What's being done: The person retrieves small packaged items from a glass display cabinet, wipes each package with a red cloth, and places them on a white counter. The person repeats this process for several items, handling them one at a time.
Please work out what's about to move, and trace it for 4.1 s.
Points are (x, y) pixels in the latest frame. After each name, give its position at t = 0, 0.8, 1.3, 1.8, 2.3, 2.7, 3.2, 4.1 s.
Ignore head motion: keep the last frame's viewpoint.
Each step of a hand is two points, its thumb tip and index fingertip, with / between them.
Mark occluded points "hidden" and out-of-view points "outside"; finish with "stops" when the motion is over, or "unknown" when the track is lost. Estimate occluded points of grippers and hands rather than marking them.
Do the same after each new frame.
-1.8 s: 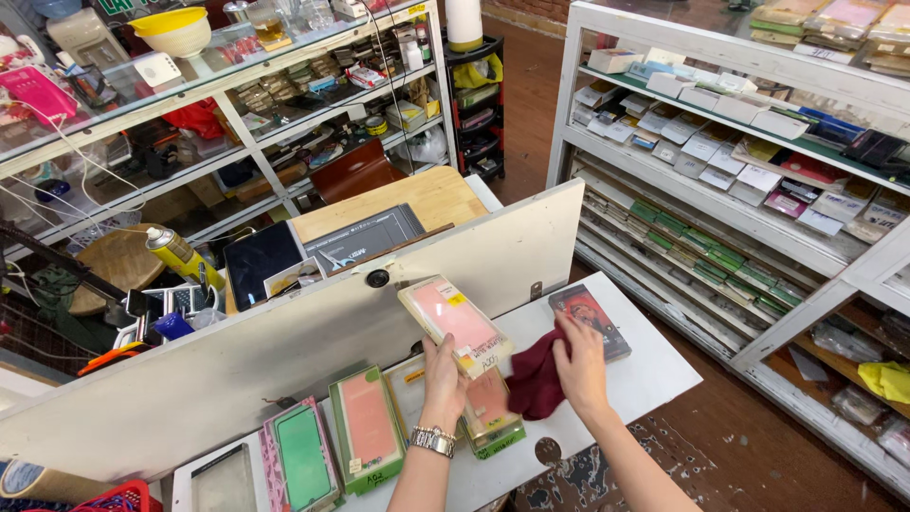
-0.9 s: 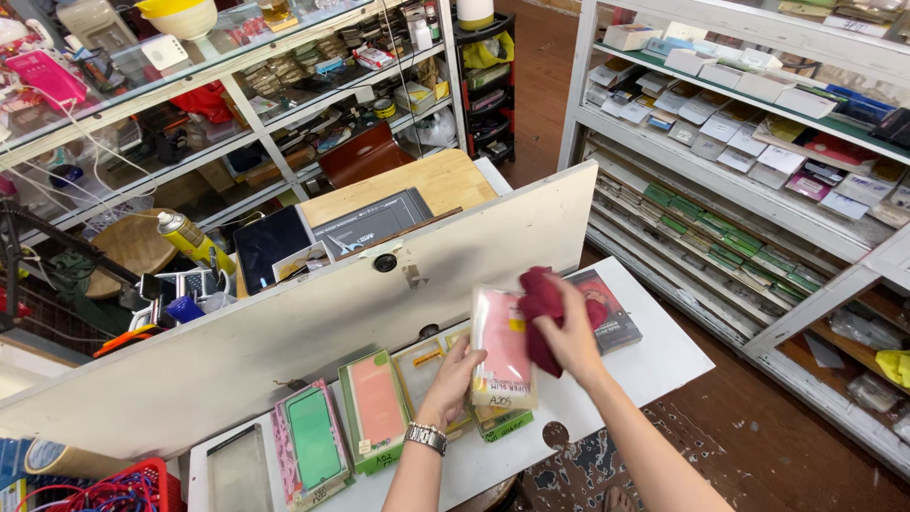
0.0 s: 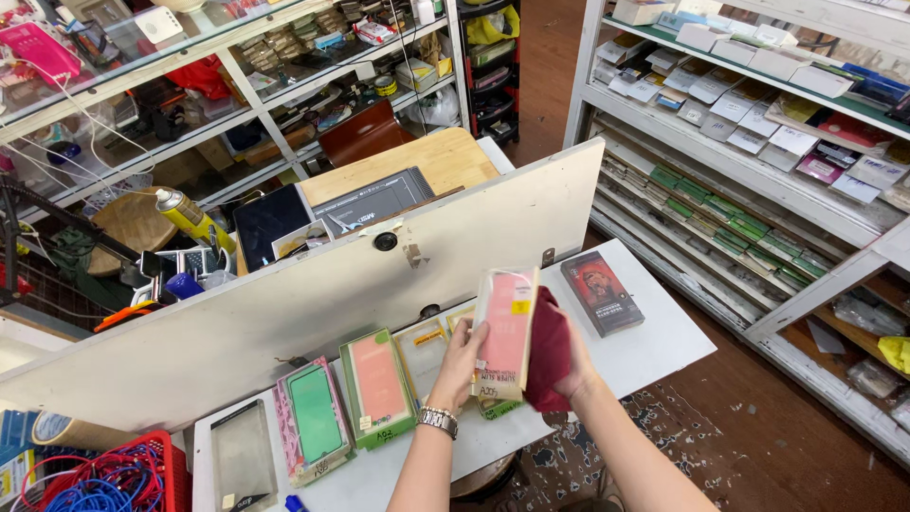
dark red cloth: (549, 353) (554, 351) (548, 372) (556, 331) (562, 339) (516, 346) (531, 334) (553, 339)
cream package with pink phone case: (505, 334) (419, 348) stops
yellow package with peach phone case: (499, 383) (499, 383) (495, 339) (495, 326) (487, 316) (479, 323) (504, 351) (502, 380)
left hand: (485, 325)/(489, 323) (452, 361)/(440, 352) (481, 362)/(470, 363) (473, 346)/(481, 343) (467, 334)/(474, 325) (479, 342)/(480, 323) (489, 363)/(483, 332) (491, 355)/(496, 343)
right hand: (552, 311)/(526, 314) (563, 311)/(547, 323) (543, 331)/(535, 337) (564, 296)/(554, 290) (557, 311)/(560, 290) (502, 338)/(490, 301) (518, 321)/(513, 283) (514, 297)/(509, 307)

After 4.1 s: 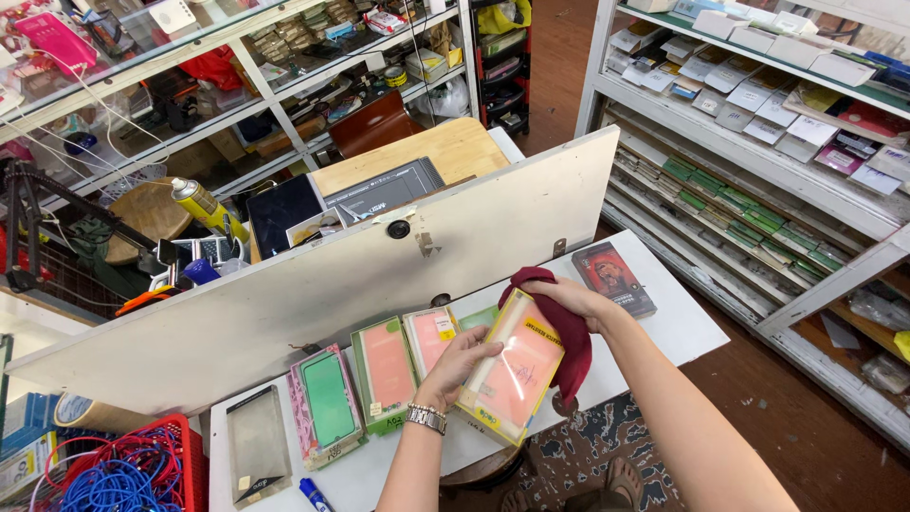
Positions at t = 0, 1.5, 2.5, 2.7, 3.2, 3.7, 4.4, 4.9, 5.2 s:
dark red cloth: (563, 330) (553, 325) (547, 337) (554, 346) (494, 322) (526, 311) (550, 288) (544, 299) (525, 278)
yellow package with peach phone case: (515, 366) (445, 346) stops
green package with clear phone case: (479, 321) (503, 355) (491, 325) (483, 330) (472, 293) (449, 308) (507, 320) (517, 338) (512, 336)
left hand: (501, 344)/(506, 333) (431, 364)/(414, 346) (468, 330)/(470, 329) (462, 334)/(456, 332) (475, 318)/(481, 313) (448, 321)/(447, 318) (494, 326)/(491, 307) (500, 339)/(494, 301) (506, 327)/(494, 288)
right hand: (525, 287)/(519, 297) (525, 367)/(537, 352) (544, 346)/(542, 313) (565, 363)/(565, 333) (487, 344)/(502, 296) (540, 319)/(548, 278) (541, 282)/(567, 254) (533, 270)/(555, 249) (521, 278)/(542, 249)

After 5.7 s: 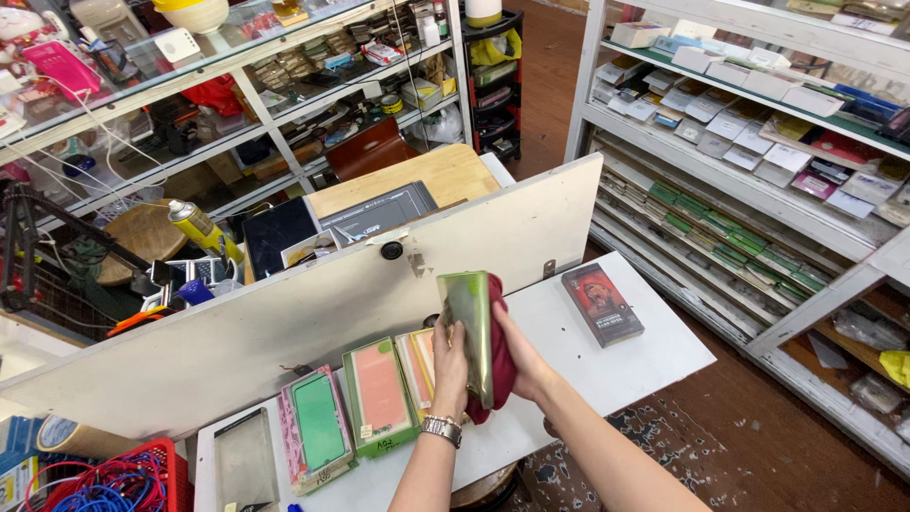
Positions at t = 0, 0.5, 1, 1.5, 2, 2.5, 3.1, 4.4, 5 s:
dark red cloth: (496, 356) (548, 360) (545, 362) (545, 362) (545, 362) (545, 362) (545, 362) (545, 362) hidden
yellow package with peach phone case: (425, 364) (425, 364) (425, 364) (393, 371) hidden hidden hidden hidden hidden
green package with clear phone case: (468, 338) (449, 342) (466, 374) (443, 373) (427, 375) (400, 390) (384, 389) hidden hidden
green package with salmon phone case: (380, 394) (380, 394) (380, 394) (380, 394) (374, 386) (348, 405) (331, 410) hidden hidden
pink package with mint phone case: (317, 425) (317, 425) (317, 425) (317, 425) (317, 425) (295, 438) (277, 438) hidden hidden
left hand: (459, 323)/(449, 308) (426, 339)/(411, 331) (434, 382)/(417, 382) (413, 390)/(401, 383) (391, 402)/(385, 395) (385, 426)/(362, 417) (386, 393)/(382, 383) (759, 312)/(760, 307) (783, 276)/(785, 274)
right hand: (498, 308)/(466, 317) (536, 332)/(553, 317) (483, 372)/(489, 357) (464, 369)/(470, 373) (453, 371)/(459, 371) (428, 397)/(427, 392) (438, 365)/(445, 359) (784, 313)/(767, 308) (803, 293)/(788, 292)

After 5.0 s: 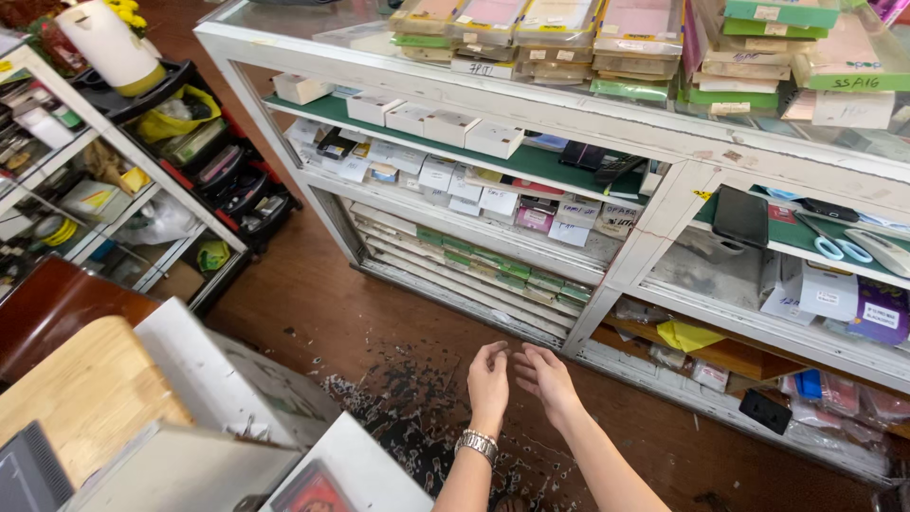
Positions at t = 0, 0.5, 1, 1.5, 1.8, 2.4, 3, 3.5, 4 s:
stack of yellow and green phone case packages: hidden hidden hidden hidden hidden (422, 240) (422, 240) (423, 240) (409, 260)
left hand: (500, 353)/(505, 345) (547, 313)/(547, 308) (536, 306)/(537, 303) (452, 282)/(453, 278) (424, 271)/(424, 268) (412, 267)/(412, 264) (411, 242)/(404, 237) (409, 240)/(411, 241) (392, 261)/(393, 261)
right hand: (532, 352)/(525, 346) (569, 320)/(564, 317) (553, 311)/(551, 308) (474, 277)/(473, 276) (448, 270)/(446, 271) (435, 256)/(433, 255) (436, 252)/(432, 252) (434, 255)/(431, 254) (429, 257)/(424, 260)

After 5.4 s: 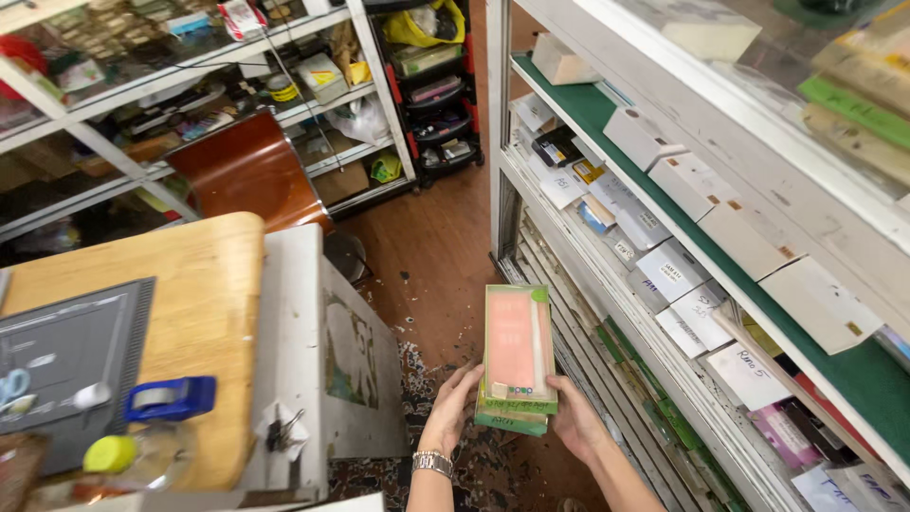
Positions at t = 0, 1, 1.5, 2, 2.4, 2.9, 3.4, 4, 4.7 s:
green package with pink phone case: (518, 346) outside outside outside outside outside stops
stack of yellow and green phone case packages: (512, 415) outside outside outside outside hidden hidden hidden hidden
left hand: (477, 369)/(484, 368) outside outside outside outside outside unknown
right hand: (552, 378)/(537, 378) outside outside outside outside outside unknown

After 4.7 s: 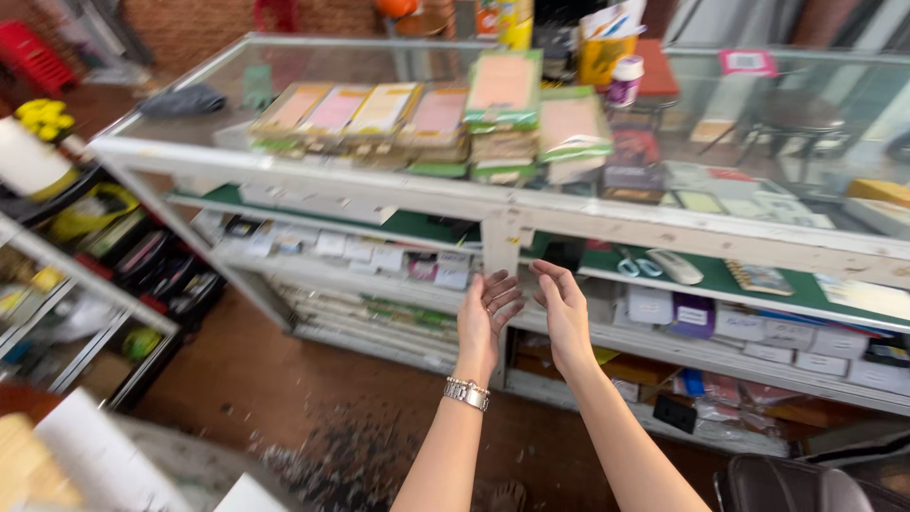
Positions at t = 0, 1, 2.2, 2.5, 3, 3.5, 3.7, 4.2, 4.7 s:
dark red cloth: outside outside outside outside outside outside outside outside (266, 501)
left hand: (476, 278)/(504, 276) outside outside outside outside outside outside outside outside
right hand: (545, 277)/(535, 265) outside outside outside outside outside outside outside (241, 509)/(282, 469)

